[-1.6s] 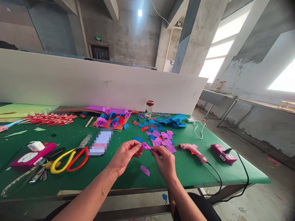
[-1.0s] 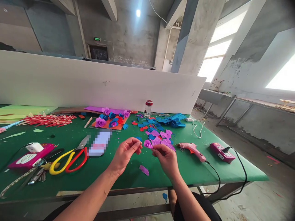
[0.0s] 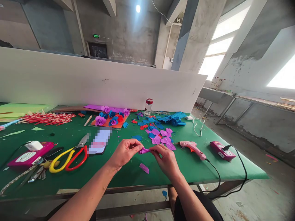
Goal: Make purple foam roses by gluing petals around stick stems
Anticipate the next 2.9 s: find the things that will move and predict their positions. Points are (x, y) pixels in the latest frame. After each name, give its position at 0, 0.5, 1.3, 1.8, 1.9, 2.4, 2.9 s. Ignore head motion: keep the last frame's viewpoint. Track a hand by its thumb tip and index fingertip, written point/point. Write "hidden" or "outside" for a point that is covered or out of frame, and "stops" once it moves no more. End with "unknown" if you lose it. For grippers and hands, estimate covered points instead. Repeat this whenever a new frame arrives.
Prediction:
purple rosebud on stick: (144, 150) (146, 147) (142, 147) (145, 157) (143, 162) (143, 166) (143, 167)
red and yellow scissors: (75, 153) (75, 153) (79, 153) (75, 165) (93, 180) (120, 185) (122, 186)
left hand: (145, 146)/(143, 151) (138, 138)/(139, 145) (78, 159)/(77, 156) (83, 172)/(81, 158) (100, 191)/(104, 177) (117, 211)/(127, 179) (120, 196)/(127, 186)
right hand: (153, 151)/(149, 152) (154, 150)/(150, 150) (148, 153)/(144, 150) (152, 160)/(146, 158) (150, 163)/(143, 161) (150, 166)/(142, 166) (150, 166)/(142, 166)

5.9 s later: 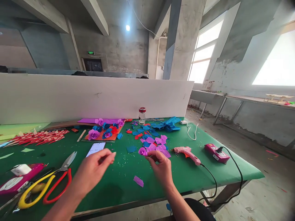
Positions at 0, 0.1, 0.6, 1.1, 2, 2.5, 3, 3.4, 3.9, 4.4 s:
purple rosebud on stick: (143, 152) (141, 152) (134, 152) (141, 152) (132, 143) (130, 143) stops
purple foam petal: hidden hidden hidden hidden (149, 153) (158, 141) hidden hidden hidden hidden
right hand: (148, 156)/(147, 156) (147, 157)/(145, 157) (140, 161)/(139, 160) (169, 134)/(169, 138) (150, 150)/(153, 151) (160, 146)/(159, 146) (153, 133)/(152, 133) (153, 137)/(152, 136) (154, 136)/(152, 136) (159, 134)/(157, 134)

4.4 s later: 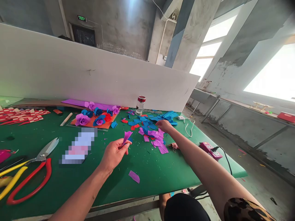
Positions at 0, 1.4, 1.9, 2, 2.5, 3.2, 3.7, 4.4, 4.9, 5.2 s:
purple rosebud on stick: (127, 136) (128, 137) (128, 137) (129, 137) (130, 138) (130, 138) stops
purple foam petal: hidden hidden hidden hidden hidden hidden hidden (167, 126) (172, 129) (172, 131)
right hand: (156, 127)/(155, 127) (153, 131)/(153, 131) (159, 131)/(159, 130) (160, 131)/(161, 131) (164, 131)/(165, 130) (160, 130)/(160, 130) (167, 127)/(168, 127) (168, 125)/(171, 125) (172, 128)/(174, 127) (172, 129)/(173, 128)

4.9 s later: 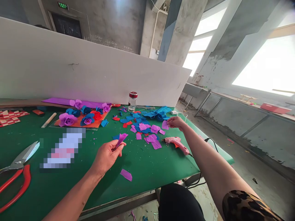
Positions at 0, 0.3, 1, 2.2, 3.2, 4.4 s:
right hand: (165, 124)/(167, 123) (165, 125)/(166, 124) (155, 125)/(156, 127) (155, 125)/(156, 126) (144, 126)/(143, 126) (151, 121)/(151, 123)

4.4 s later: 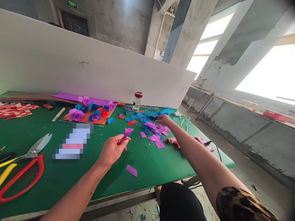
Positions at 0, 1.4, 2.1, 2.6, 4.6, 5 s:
purple foam petal: hidden hidden (137, 140) (137, 151) hidden hidden
left hand: (130, 140)/(126, 149) (132, 140)/(127, 150) (137, 142)/(134, 146) (138, 144)/(134, 145) (133, 142)/(130, 146) (134, 143)/(131, 146)
right hand: (155, 121)/(155, 122) (159, 138)/(158, 139) (142, 140)/(142, 139) (141, 147)/(143, 144) (163, 122)/(163, 121) (165, 125)/(166, 123)

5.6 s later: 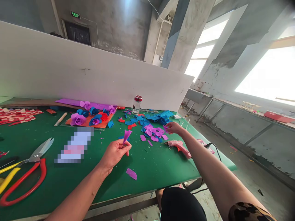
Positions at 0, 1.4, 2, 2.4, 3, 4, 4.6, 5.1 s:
purple rosebud on stick: (127, 135) (137, 136) (142, 139) (139, 139) (141, 140) stops
pink hot glue gun: (179, 146) (179, 146) (179, 146) (179, 145) (165, 150) (153, 155) stops
purple foam petal: (166, 128) (142, 156) (140, 158) (139, 157) (139, 158) stops
left hand: (133, 146)/(131, 148) (143, 151)/(139, 152) (138, 154)/(135, 157) (137, 153)/(135, 155) (137, 155)/(135, 157) (134, 157)/(135, 159) stops
right hand: (166, 131)/(165, 128) (144, 157)/(145, 155) (188, 145)/(189, 145) (181, 148)/(184, 152) (171, 156)/(167, 159) (159, 163)/(154, 155) stops

